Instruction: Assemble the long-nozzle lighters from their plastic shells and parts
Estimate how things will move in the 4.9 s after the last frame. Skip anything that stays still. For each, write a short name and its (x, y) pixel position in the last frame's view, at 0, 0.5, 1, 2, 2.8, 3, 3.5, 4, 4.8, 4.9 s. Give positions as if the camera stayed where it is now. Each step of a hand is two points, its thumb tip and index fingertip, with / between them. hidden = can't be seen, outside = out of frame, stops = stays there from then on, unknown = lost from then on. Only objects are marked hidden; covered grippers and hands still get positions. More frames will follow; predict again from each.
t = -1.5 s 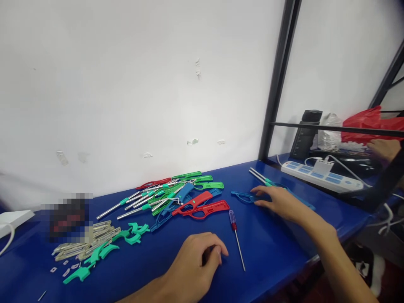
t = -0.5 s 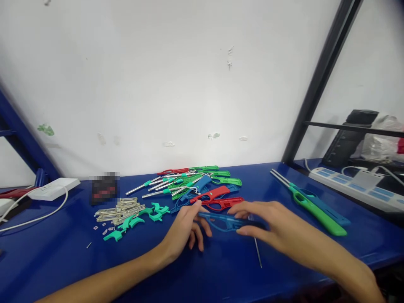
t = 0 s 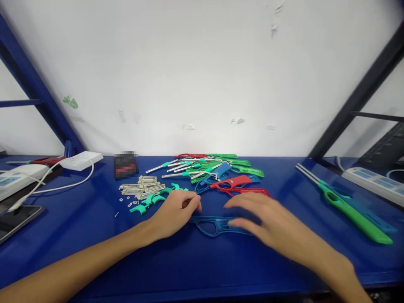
metal nozzle tube with green collar and white wires: (192, 173) (192, 173) (192, 173) (192, 173) (192, 173) (194, 174) (194, 170) (217, 178) (227, 199) (225, 199)
left hand: (203, 198)/(199, 215) (199, 192)/(198, 211) (196, 188)/(196, 208) (185, 180)/(186, 182) (177, 177)/(177, 176) (177, 178)/(174, 176) (176, 170)/(174, 169) (188, 178)/(190, 177) (190, 203)/(218, 192) (193, 206)/(218, 196)
right hand: (233, 221)/(227, 209) (273, 186)/(279, 203) (266, 193)/(268, 205) (259, 194)/(259, 204) (258, 191)/(265, 207) (258, 192)/(264, 207) (257, 193)/(260, 206) (260, 190)/(252, 186) (240, 202)/(239, 214) (238, 203)/(237, 214)

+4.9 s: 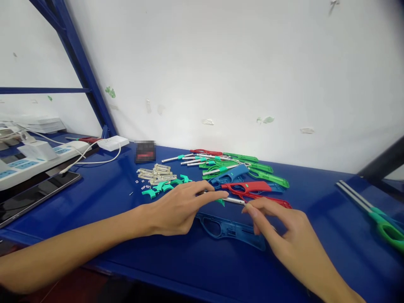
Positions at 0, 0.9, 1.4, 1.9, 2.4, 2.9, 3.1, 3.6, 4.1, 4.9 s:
blue lighter shell half: (231, 230) (231, 230) (231, 230) (231, 230) (231, 230) (223, 226) stops
metal nozzle tube with green collar and white wires: (234, 200) (209, 210) (212, 213) (212, 210) (209, 211) (203, 207) (203, 210) (202, 213) stops
left hand: (199, 200)/(227, 195) (194, 209)/(202, 210) (200, 223)/(201, 216) (207, 218)/(212, 209) (201, 212)/(200, 213) (196, 209)/(198, 209) (194, 212)/(196, 211) (195, 215)/(192, 214) (198, 214)/(200, 215) (199, 211)/(197, 219)
right hand: (248, 208)/(245, 219) (227, 221)/(226, 223) (228, 220)/(226, 223) (231, 217)/(228, 219) (226, 219)/(221, 213) (230, 218)/(217, 213) (230, 220)/(216, 214) (229, 221)/(214, 216) stops

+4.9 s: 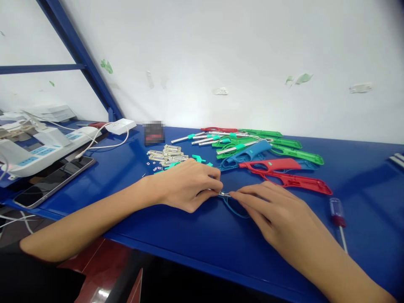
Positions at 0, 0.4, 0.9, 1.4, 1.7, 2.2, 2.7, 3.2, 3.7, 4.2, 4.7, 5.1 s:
left hand: (215, 191)/(214, 198) (217, 196)/(214, 197) (216, 194)/(214, 197) (216, 191)/(218, 196) (217, 189)/(221, 194) (212, 181)/(227, 189) (213, 182)/(228, 190) (220, 187)/(228, 191) (217, 193)/(225, 196) (217, 192)/(224, 197) (219, 193)/(221, 199) (220, 201)/(222, 198)
right hand: (248, 201)/(230, 196) (246, 201)/(231, 197) (245, 201)/(233, 195) (248, 199)/(236, 194) (247, 199)/(236, 193) (247, 195)/(237, 189) (247, 195)/(237, 189) (249, 195)/(238, 191) (246, 199)/(236, 197) stops

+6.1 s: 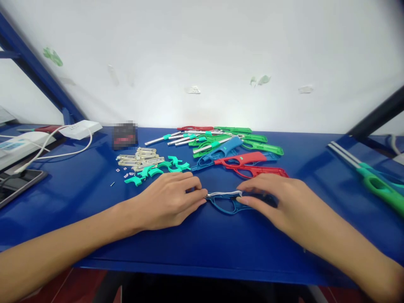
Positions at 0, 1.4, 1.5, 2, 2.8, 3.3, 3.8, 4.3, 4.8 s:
right hand: (242, 196)/(237, 191) (236, 192)/(235, 198) (240, 191)/(239, 197) (246, 197)/(248, 204) (245, 196)/(247, 202) (239, 202)/(243, 202) (239, 199)/(242, 202) (240, 194)/(243, 203) (240, 195)/(244, 205)

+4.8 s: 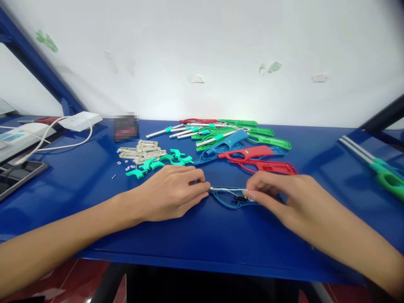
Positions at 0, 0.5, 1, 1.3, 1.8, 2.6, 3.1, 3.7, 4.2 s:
metal nozzle tube with green collar and white wires: (213, 189) (213, 188) (213, 189) (214, 189) (212, 190) (193, 191) stops
green plastic trigger: hidden hidden hidden hidden hidden (176, 161) (174, 158) (191, 147) (178, 159)
left hand: (208, 192)/(208, 190) (208, 191)/(209, 190) (207, 191)/(209, 189) (207, 192)/(211, 187) (206, 192)/(202, 196) (190, 160)/(195, 160) (182, 155)/(182, 160) (192, 145)/(183, 156) (186, 149)/(182, 149)
right hand: (245, 190)/(249, 200) (246, 190)/(250, 201) (245, 187)/(248, 195) (246, 188)/(248, 192) (245, 192)/(250, 196) (243, 187)/(246, 190) stops

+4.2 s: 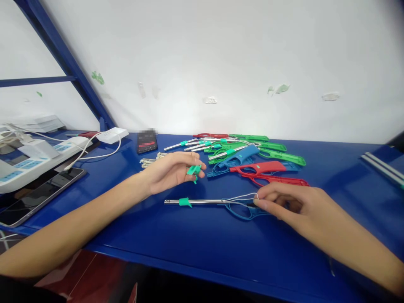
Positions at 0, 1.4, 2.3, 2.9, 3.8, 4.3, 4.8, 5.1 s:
green plastic trigger: (194, 171) (210, 178) (220, 182) (222, 179) (248, 191) (245, 192) (234, 194) (238, 187)
left hand: (201, 163)/(197, 162) (218, 172)/(219, 173) (222, 186)/(229, 178) (223, 180)/(215, 180) (238, 197)/(235, 199) (238, 199)/(232, 206) (243, 200)/(232, 206) (239, 192)/(239, 188)
right hand: (255, 200)/(257, 205) (255, 200)/(257, 203) (255, 200)/(265, 201) (255, 201)/(265, 206) (257, 199)/(257, 194) stops

